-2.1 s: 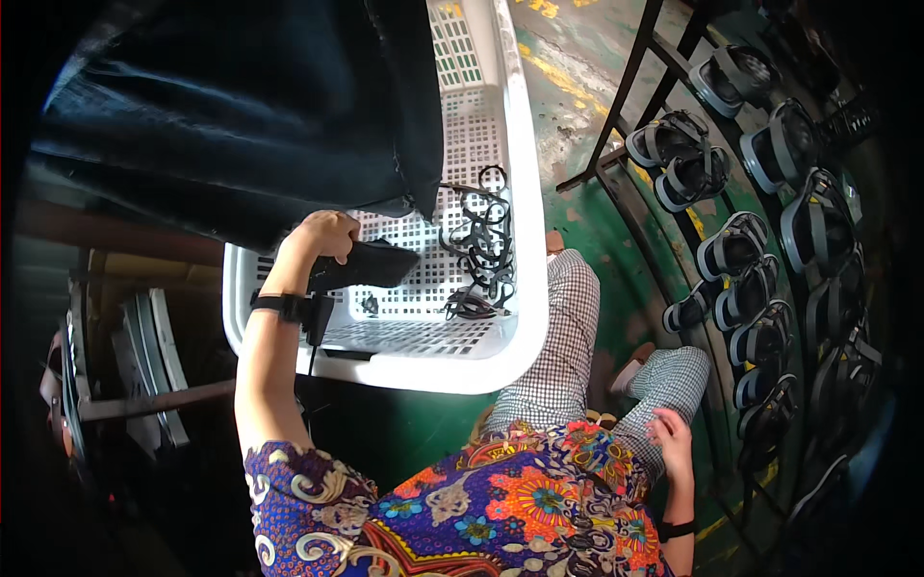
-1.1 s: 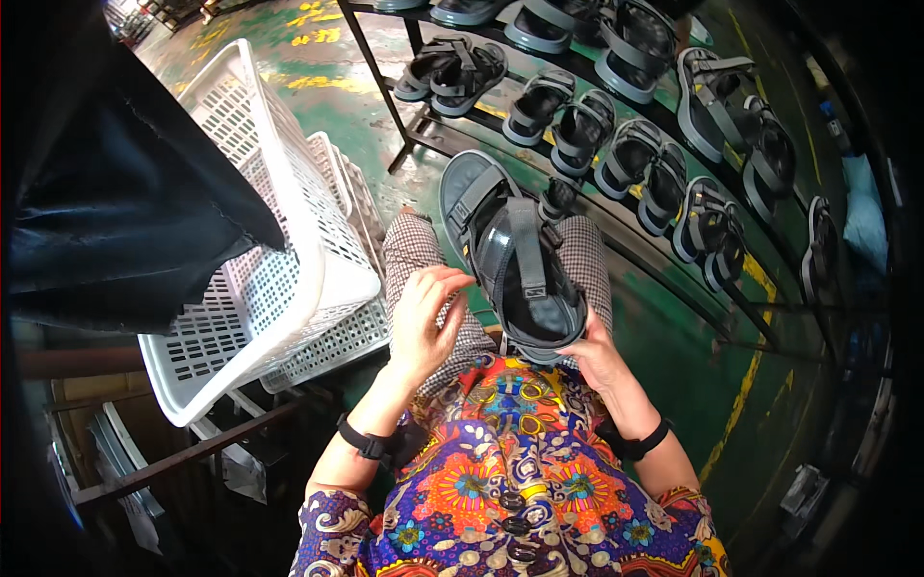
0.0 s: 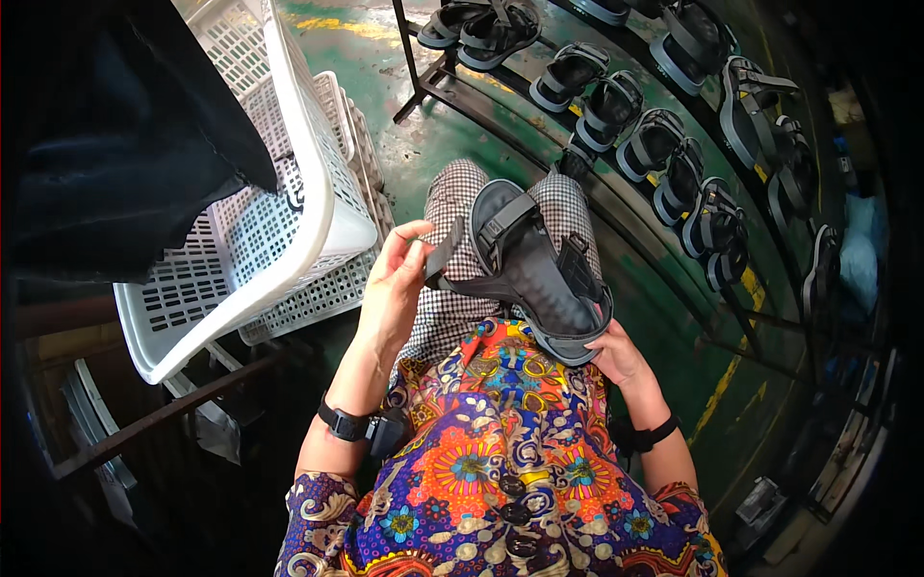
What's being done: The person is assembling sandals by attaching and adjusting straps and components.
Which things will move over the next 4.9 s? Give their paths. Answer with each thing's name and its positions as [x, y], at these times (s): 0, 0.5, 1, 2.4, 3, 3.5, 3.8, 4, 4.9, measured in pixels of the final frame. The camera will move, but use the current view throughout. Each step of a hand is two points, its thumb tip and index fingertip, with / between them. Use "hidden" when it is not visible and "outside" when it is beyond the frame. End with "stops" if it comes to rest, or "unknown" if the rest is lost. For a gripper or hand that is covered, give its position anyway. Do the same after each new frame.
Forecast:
left hand: [424, 242]/[428, 224] [443, 248]/[459, 214] [440, 275]/[464, 264] [521, 265]/[500, 289] [537, 271]/[521, 286] [571, 300]/[564, 266] [552, 294]/[556, 257] [578, 273]/[584, 231] [513, 310]/[519, 290]
right hand: [587, 346]/[576, 305] [580, 357]/[579, 307] [600, 338]/[598, 296] [544, 302]/[548, 269] [558, 288]/[553, 266] [566, 285]/[570, 261] [651, 267]/[657, 244] [652, 257]/[664, 228] [567, 311]/[579, 291]

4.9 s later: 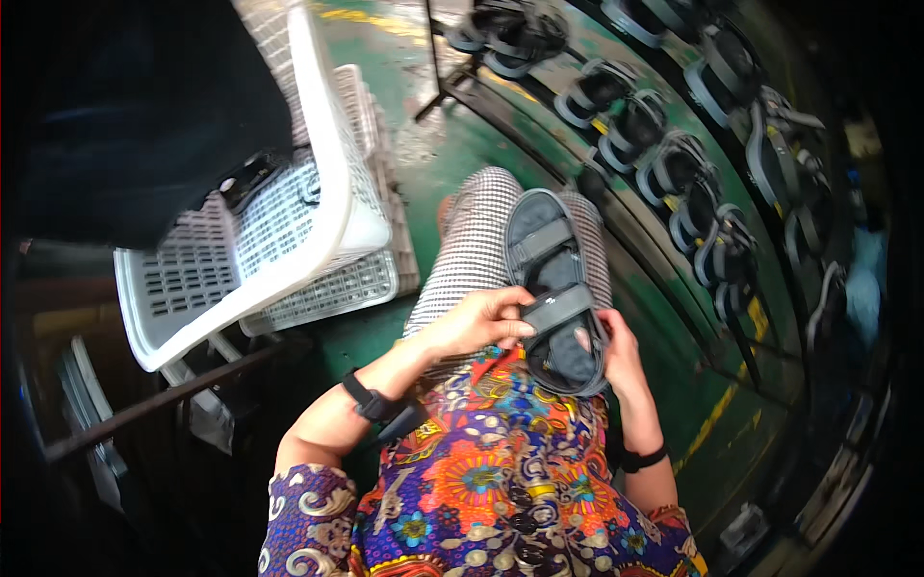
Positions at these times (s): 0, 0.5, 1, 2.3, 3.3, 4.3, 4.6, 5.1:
black and grey strap sandal: [556, 291] [615, 286] [609, 301] [573, 286] [551, 301] stops
small cutting pliers: hidden [286, 248] [373, 275] [440, 312] [506, 372] [480, 311] [528, 281] [532, 282]
left hand: [528, 330]/[535, 311] [285, 156]/[304, 135] [354, 261]/[358, 263] [440, 316]/[436, 297] [498, 375]/[506, 374] [449, 339]/[473, 325] [517, 308]/[523, 281] [503, 327]/[524, 280]
right hand: [579, 335]/[593, 316] [629, 326]/[639, 305] [628, 339]/[640, 321] [599, 329]/[613, 312] [587, 342]/[594, 320] [596, 345]/[602, 321] [589, 357]/[603, 328] [591, 357]/[603, 334]

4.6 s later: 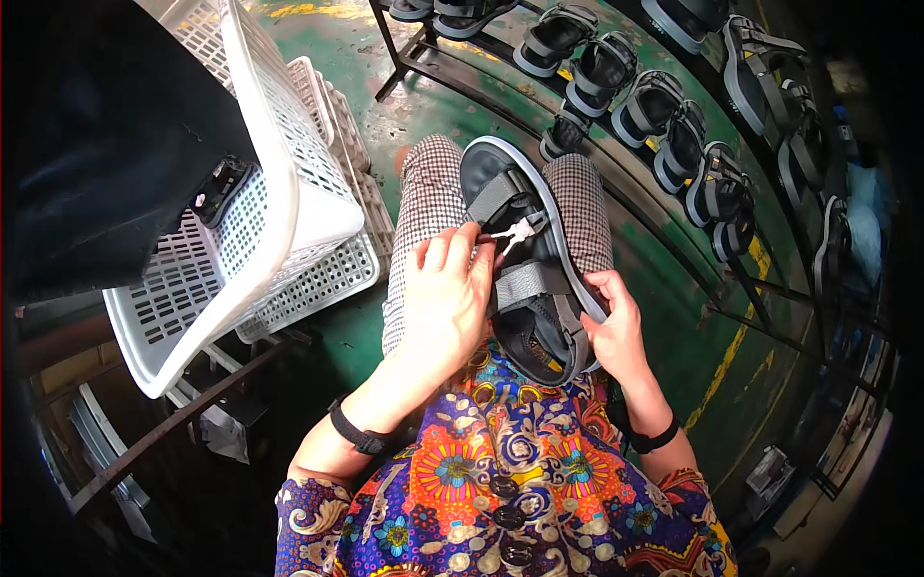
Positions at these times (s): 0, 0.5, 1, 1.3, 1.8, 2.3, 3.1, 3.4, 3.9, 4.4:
black and grey strap sandal: [528, 260] [532, 262] [534, 259] [534, 258] [534, 264] [533, 279] [561, 249] [551, 252] [552, 253] [550, 261]
small cutting pliers: [498, 242] [504, 242] [507, 245] [513, 245] [500, 250] [488, 263] [500, 241] [531, 231] [534, 232] [509, 243]
left hand: [486, 273]/[489, 243] [477, 295]/[491, 242] [487, 293]/[494, 251] [491, 287]/[499, 253] [508, 276]/[491, 267] [490, 290]/[486, 283] [479, 277]/[484, 248] [508, 263]/[516, 233] [512, 266]/[519, 237] [517, 273]/[488, 255]

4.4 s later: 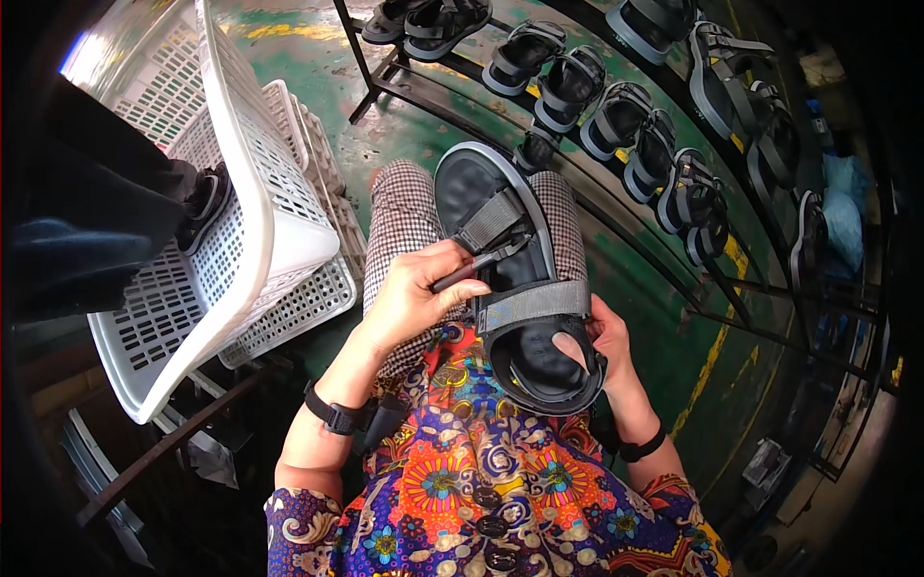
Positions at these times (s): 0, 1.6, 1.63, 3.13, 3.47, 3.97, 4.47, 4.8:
black and grey strap sandal: [520, 278] [531, 273] [529, 272] [515, 291] [517, 282] [564, 257] [670, 224] [663, 222]
small cutting pliers: [478, 264] [413, 277] [414, 276] [475, 272] [484, 293] [404, 251] [470, 296] [476, 299]
left hand: [487, 292]/[458, 277] [425, 297]/[428, 315] [426, 300]/[429, 307] [456, 292]/[441, 290] [460, 317]/[458, 305] [417, 274]/[424, 259] [460, 320]/[462, 305] [464, 329]/[464, 312]
right hand: [550, 338]/[561, 303] [572, 325]/[566, 294] [569, 325]/[565, 295] [550, 345]/[554, 317] [554, 336]/[558, 318] [592, 316]/[587, 294] [619, 270]/[638, 332] [625, 282]/[616, 265]

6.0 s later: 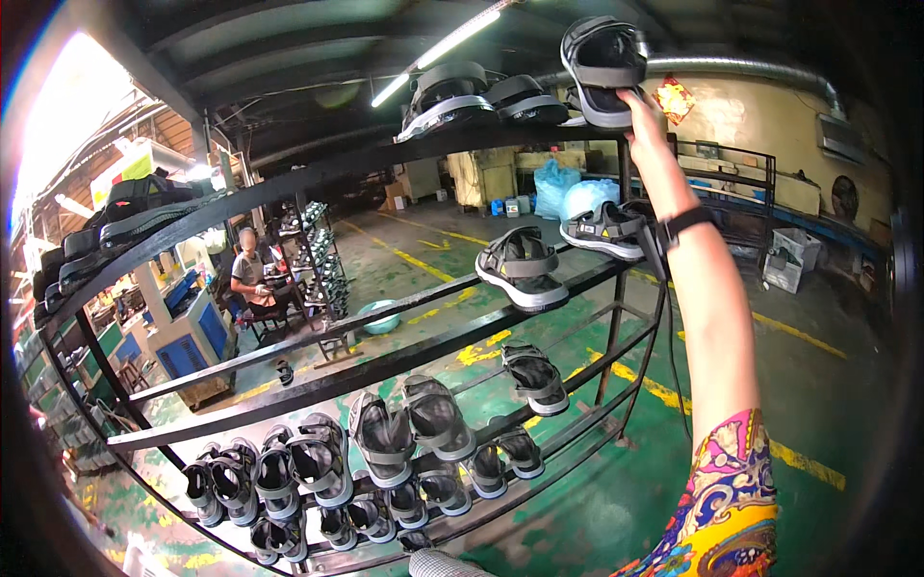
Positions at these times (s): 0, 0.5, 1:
black and grey strap sandal: [603, 72] [574, 101] hidden
left hand: [409, 569]/[407, 560] outside outside
right hand: [615, 93]/[621, 91] [593, 94]/[596, 103] [589, 267]/[576, 258]

